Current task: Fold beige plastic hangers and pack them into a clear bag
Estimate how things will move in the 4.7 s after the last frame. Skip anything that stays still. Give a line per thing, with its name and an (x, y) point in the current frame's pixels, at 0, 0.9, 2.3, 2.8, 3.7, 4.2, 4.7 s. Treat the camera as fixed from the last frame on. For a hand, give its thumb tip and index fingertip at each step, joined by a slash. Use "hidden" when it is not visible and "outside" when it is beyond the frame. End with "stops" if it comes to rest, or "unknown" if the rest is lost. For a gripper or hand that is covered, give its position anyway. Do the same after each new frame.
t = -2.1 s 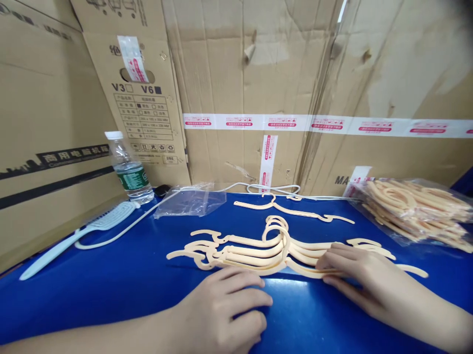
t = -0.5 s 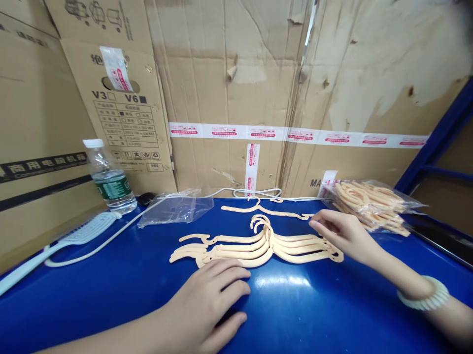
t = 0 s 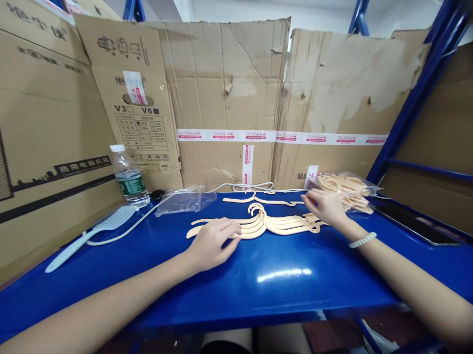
small beige hanger end piece: (270, 192) (270, 192) (270, 192) (270, 192) (270, 192) (266, 192) (249, 191)
left hand: (237, 237)/(243, 238) (235, 238)/(239, 240) (237, 232)/(241, 237) (235, 231)/(239, 235) (239, 243)/(244, 250) (240, 246)/(245, 252) (239, 237)/(244, 238)
right hand: (303, 196)/(311, 207) (316, 194)/(322, 204) (322, 185)/(326, 196) (317, 189)/(325, 200) (273, 195)/(273, 190) (263, 193)/(264, 188) (260, 194)/(263, 195)

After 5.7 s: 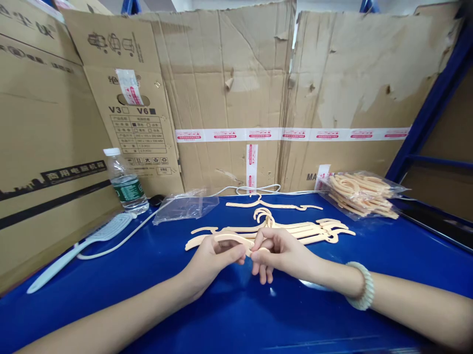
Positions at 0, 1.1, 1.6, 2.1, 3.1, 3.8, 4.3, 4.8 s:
beige folding plastic hanger: (259, 202) (260, 194) (280, 200) (276, 213) (269, 204) (272, 206) (270, 240) (272, 241)
small beige hanger end piece: (235, 239) (194, 213) (208, 206) (213, 205) (200, 211) (201, 237) (202, 258) (201, 252)
left hand: (249, 248)/(246, 249) (223, 218)/(221, 220) (226, 218)/(222, 222) (228, 219)/(225, 224) (225, 222)/(217, 225) (268, 297)/(280, 308) (259, 287)/(266, 294) (254, 290)/(264, 273)
right hand: (249, 257)/(253, 254) (284, 202)/(285, 203) (298, 212)/(293, 207) (302, 212)/(298, 207) (296, 221)/(287, 215) (301, 223)/(294, 219) (301, 251)/(304, 254) (301, 248)/(308, 250)

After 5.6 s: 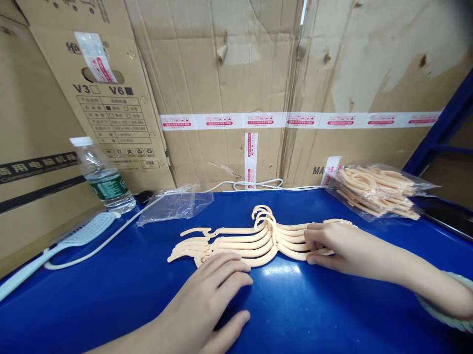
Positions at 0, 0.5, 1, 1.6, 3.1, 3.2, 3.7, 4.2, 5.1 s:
beige folding plastic hanger: (275, 247) (277, 249) (278, 246) (278, 243) (278, 243) (280, 244) (279, 233) (271, 210) (269, 211)
beige folding plastic hanger: (274, 241) (274, 241) (274, 241) (274, 241) (275, 237) (277, 237) (277, 227) (270, 206) (268, 206)
stack of beige plastic hangers: (271, 230) (271, 230) (271, 230) (271, 230) (273, 226) (274, 226) (274, 217) (268, 199) (266, 200)
small beige hanger end piece: (188, 254) (188, 254) (190, 252) (190, 250) (193, 247) (194, 248) (200, 237) (206, 213) (207, 214)
left hand: (241, 309)/(256, 289) (241, 308)/(256, 288) (239, 301)/(253, 287) (235, 305)/(255, 285) (252, 322)/(262, 264) (252, 319)/(260, 262) (262, 306)/(259, 252) (256, 251)/(254, 222) (246, 248)/(257, 240)
right hand: (310, 256)/(319, 256) (310, 256)/(318, 256) (310, 256)/(319, 256) (311, 254)/(313, 251) (284, 256)/(280, 225) (285, 253)/(280, 225) (281, 243)/(279, 216) (271, 220)/(273, 199) (289, 216)/(285, 213)

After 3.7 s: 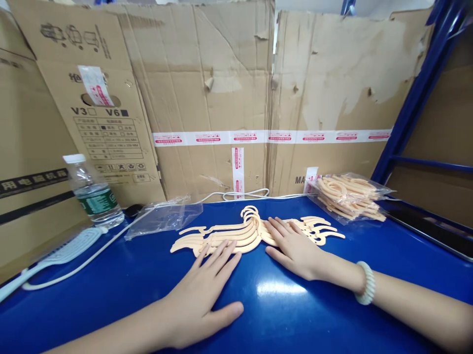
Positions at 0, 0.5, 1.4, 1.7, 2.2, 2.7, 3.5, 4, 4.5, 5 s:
beige folding plastic hanger: (261, 238) (255, 218) (252, 218) (252, 218) (252, 218) (252, 218) (252, 218) (252, 218) (253, 214) (271, 189)
beige folding plastic hanger: (259, 233) (254, 214) (249, 212) stops
stack of beige plastic hangers: (257, 224) (253, 208) (244, 205) stops
small beige hanger end piece: (188, 246) (195, 223) (195, 224) (195, 224) (195, 224) (195, 224) (195, 224) (195, 224) (193, 230) (214, 206)
left hand: (245, 308)/(244, 258) (241, 258)/(241, 230) (232, 255)/(243, 247) (232, 254)/(243, 249) (235, 257)/(244, 254) (233, 258)/(245, 255) (231, 253)/(242, 251) (233, 248)/(241, 250) (232, 243)/(238, 247) (224, 228)/(223, 220)
right hand: (265, 249)/(264, 224) (257, 227)/(259, 208) (273, 223)/(270, 220) (280, 228)/(274, 224) (287, 227)/(280, 223) (289, 230)/(280, 223) (290, 225)/(282, 222) (293, 224)/(286, 223) (295, 227)/(297, 227) (306, 206)/(309, 209)

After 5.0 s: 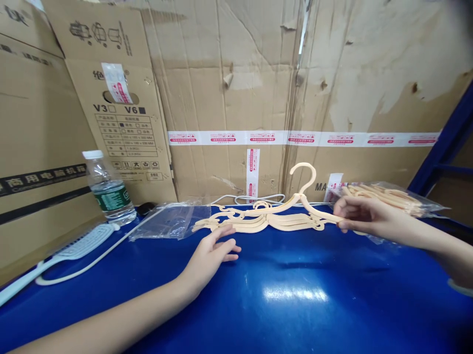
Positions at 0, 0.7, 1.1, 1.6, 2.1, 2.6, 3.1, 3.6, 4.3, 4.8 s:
beige folding plastic hanger: (299, 199) (273, 215) (271, 218) (271, 218) (269, 217) (275, 266) (268, 276) (267, 264) (266, 267) (268, 272)
small beige hanger end piece: (228, 212) (234, 231) (232, 231) (233, 231) (232, 230) (234, 236) (245, 243) (257, 230) (258, 236) (255, 251)
left hand: (238, 237)/(236, 226) (241, 239)/(239, 220) (237, 233)/(237, 243) (237, 232)/(240, 235) (238, 232)/(239, 235) (247, 241)/(242, 246) (255, 251)/(249, 256) (258, 267)/(258, 243) (258, 270)/(262, 249) (247, 272)/(251, 266)
right hand: (337, 221)/(339, 224) (310, 240)/(312, 240) (320, 225)/(313, 228) (323, 219)/(314, 219) (313, 230)/(308, 217) (306, 238)/(299, 222) (292, 286)/(276, 269) (295, 290)/(269, 255) (292, 295)/(269, 257) (291, 296)/(269, 252)

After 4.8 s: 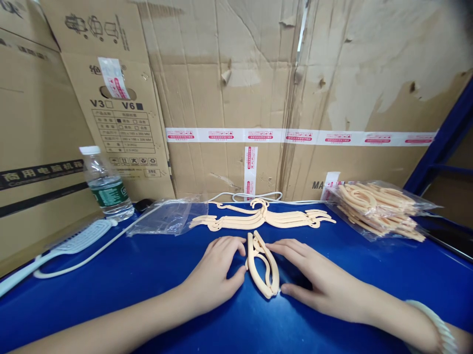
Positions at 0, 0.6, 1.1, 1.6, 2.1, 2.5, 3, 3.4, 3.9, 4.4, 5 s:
left hand: (242, 267)/(246, 262) (238, 258)/(246, 248) (236, 257)/(245, 243) stops
right hand: (283, 290)/(264, 248) (288, 281)/(260, 260) (287, 279)/(261, 259) (290, 250)/(276, 243) (304, 231)/(295, 224) (303, 235)/(292, 224) (305, 235)/(296, 230) stops

